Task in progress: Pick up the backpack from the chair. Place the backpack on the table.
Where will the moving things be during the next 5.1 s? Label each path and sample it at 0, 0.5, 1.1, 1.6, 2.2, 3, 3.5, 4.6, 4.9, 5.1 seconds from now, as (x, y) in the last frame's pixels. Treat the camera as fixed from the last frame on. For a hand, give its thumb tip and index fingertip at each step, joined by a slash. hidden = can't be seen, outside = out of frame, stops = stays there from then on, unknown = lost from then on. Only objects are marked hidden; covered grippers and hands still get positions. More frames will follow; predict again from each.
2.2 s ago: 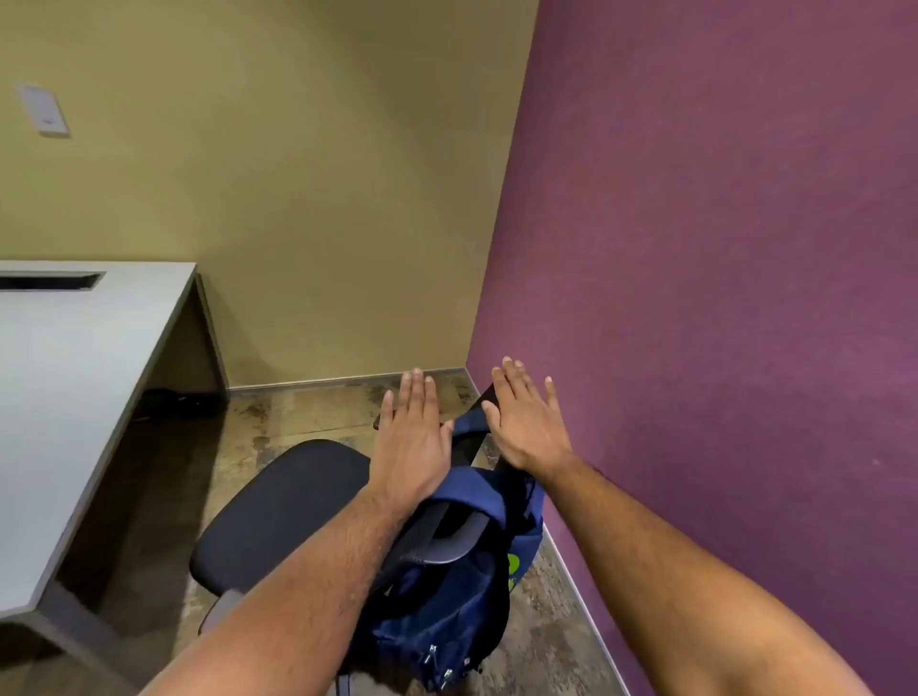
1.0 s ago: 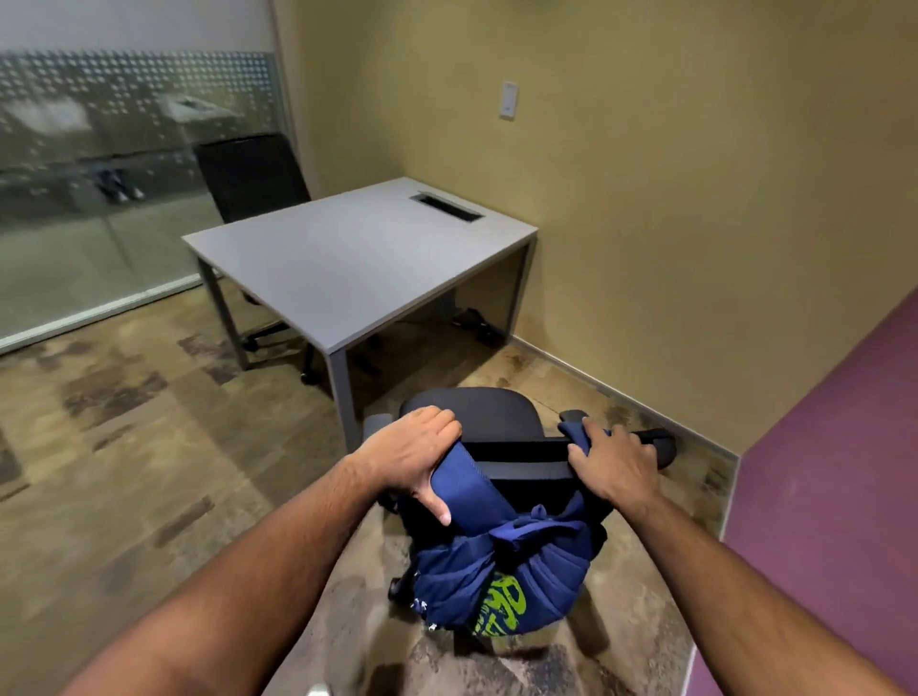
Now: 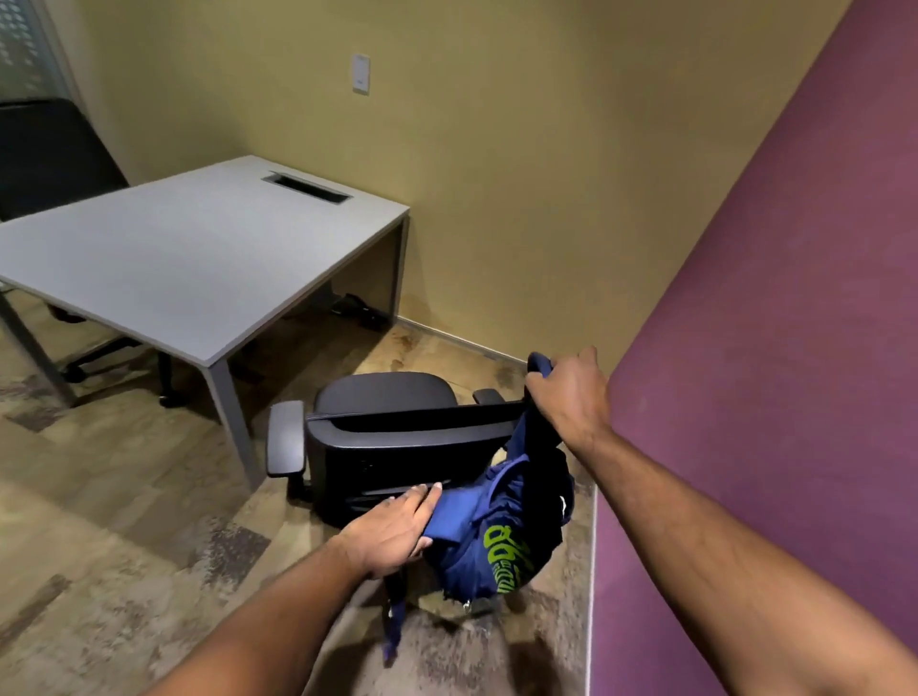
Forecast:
blue backpack with green lettering: (502, 524) (530, 550) (496, 612) (534, 587) (624, 527) (636, 378) (600, 315) (507, 236) (476, 210) (455, 181)
left hand: (432, 536)/(435, 479) (490, 492)/(493, 486) (525, 512)/(520, 507) (556, 506)/(550, 502) (619, 436)/(623, 431) (617, 323)/(617, 320) (580, 268)/(580, 267) (487, 193)/(485, 194) (445, 160)/(445, 157) (424, 127)/(425, 125)
right hand: (542, 375)/(550, 388) (639, 381)/(640, 388) (589, 570)/(588, 534) (642, 556)/(639, 549) (701, 476)/(688, 473) (682, 337)/(670, 335) (638, 275)/(628, 275) (520, 190)/(514, 192) (482, 158)/(478, 157) (464, 129)/(458, 125)

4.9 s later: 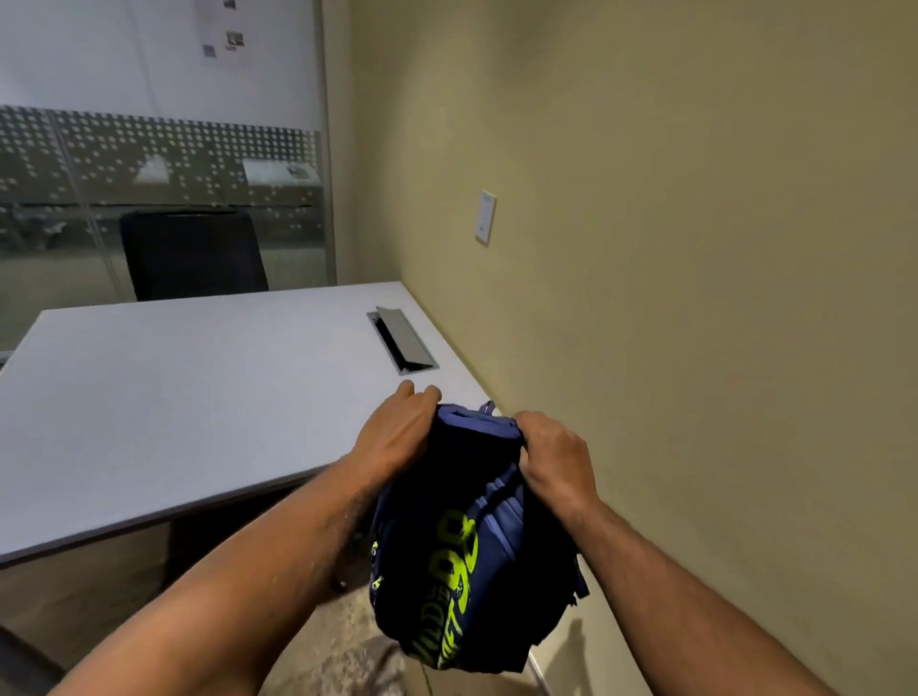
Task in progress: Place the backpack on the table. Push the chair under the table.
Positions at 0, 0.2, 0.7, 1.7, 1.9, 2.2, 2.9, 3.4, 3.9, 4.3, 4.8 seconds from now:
blue backpack with green lettering: (470, 545) (465, 462) (459, 336) (452, 329) (452, 341) (448, 350) (441, 339) (441, 326) stops
left hand: (420, 417)/(428, 408) (423, 334)/(426, 330) (437, 206)/(441, 198) (460, 216)/(466, 212) (459, 233)/(466, 227) (455, 251)/(471, 230) (433, 248)/(442, 215) (443, 269)/(440, 246) (455, 315)/(451, 286) (454, 390)/(447, 351) (443, 450)/(440, 402)
right hand: (527, 440)/(515, 434) (520, 356)/(509, 345) (507, 229)/(502, 223) (493, 232)/(494, 233) (491, 248)/(494, 240) (485, 264)/(495, 250) (468, 256)/(489, 242) (471, 274)/(494, 257) (492, 321)/(516, 299) (501, 392)/(527, 362) (494, 461)/(533, 421)

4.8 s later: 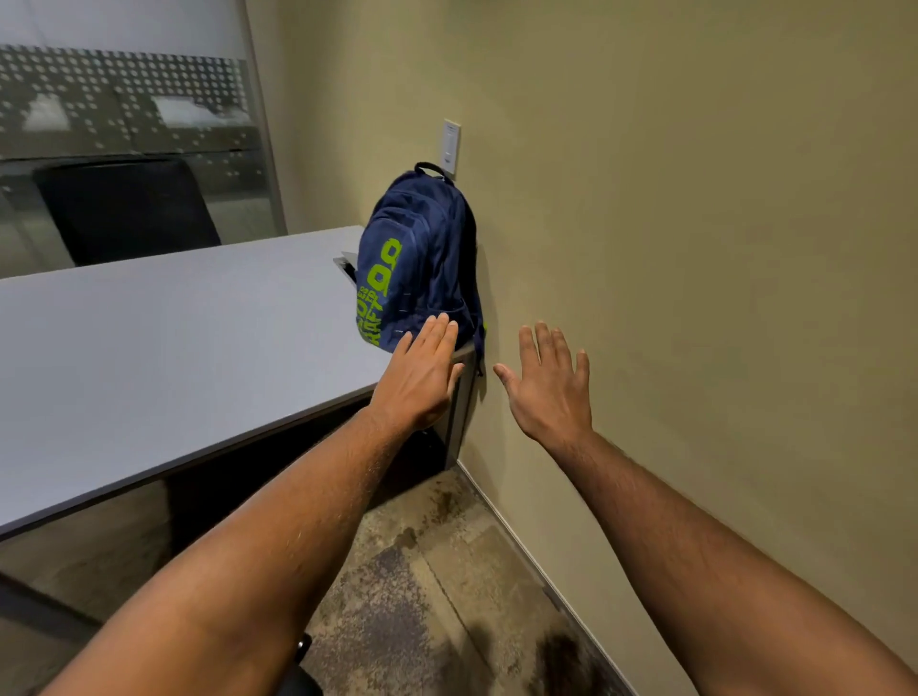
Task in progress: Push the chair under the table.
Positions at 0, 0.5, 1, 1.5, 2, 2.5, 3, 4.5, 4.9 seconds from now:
black office chair with armrests: (294, 682) (294, 682) (294, 682) (294, 682) (294, 682) (294, 682) (294, 682) hidden outside
left hand: (458, 360)/(449, 319) (484, 440)/(479, 388) (464, 577)/(463, 500) outside/(367, 653) outside outside outside unknown
right hand: (504, 362)/(532, 328) (526, 465)/(566, 422) (538, 614)/(592, 550) outside outside outside unknown

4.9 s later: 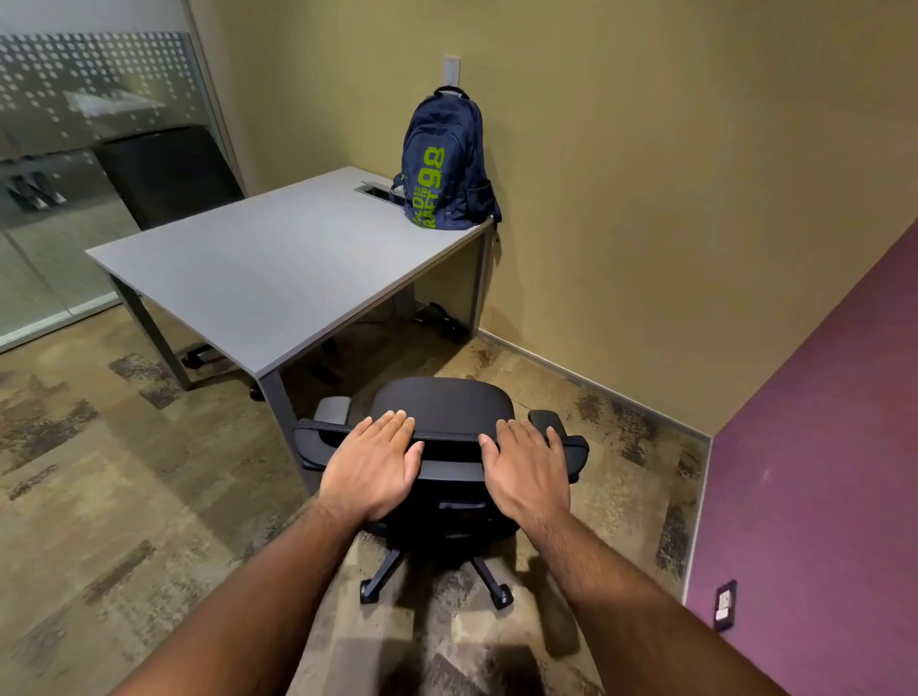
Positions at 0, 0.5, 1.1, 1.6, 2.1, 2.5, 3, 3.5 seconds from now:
black office chair with armrests: (445, 466) (450, 393) (448, 345) (456, 303) (464, 276) (461, 256) (456, 240) (446, 234)
left hand: (419, 441)/(410, 413) (430, 368)/(421, 353) (430, 326)/(417, 318) (438, 284)/(420, 284) (450, 255)/(430, 260) (450, 235)/(429, 242) (438, 220)/(418, 225) (425, 217)/(410, 221)
right hand: (488, 434)/(502, 422) (490, 363)/(496, 364) (485, 320)/(482, 317) (482, 274)/(471, 272) (481, 244)/(471, 249) (474, 223)/(461, 228) (459, 208)/(448, 215) (448, 204)/(439, 213)

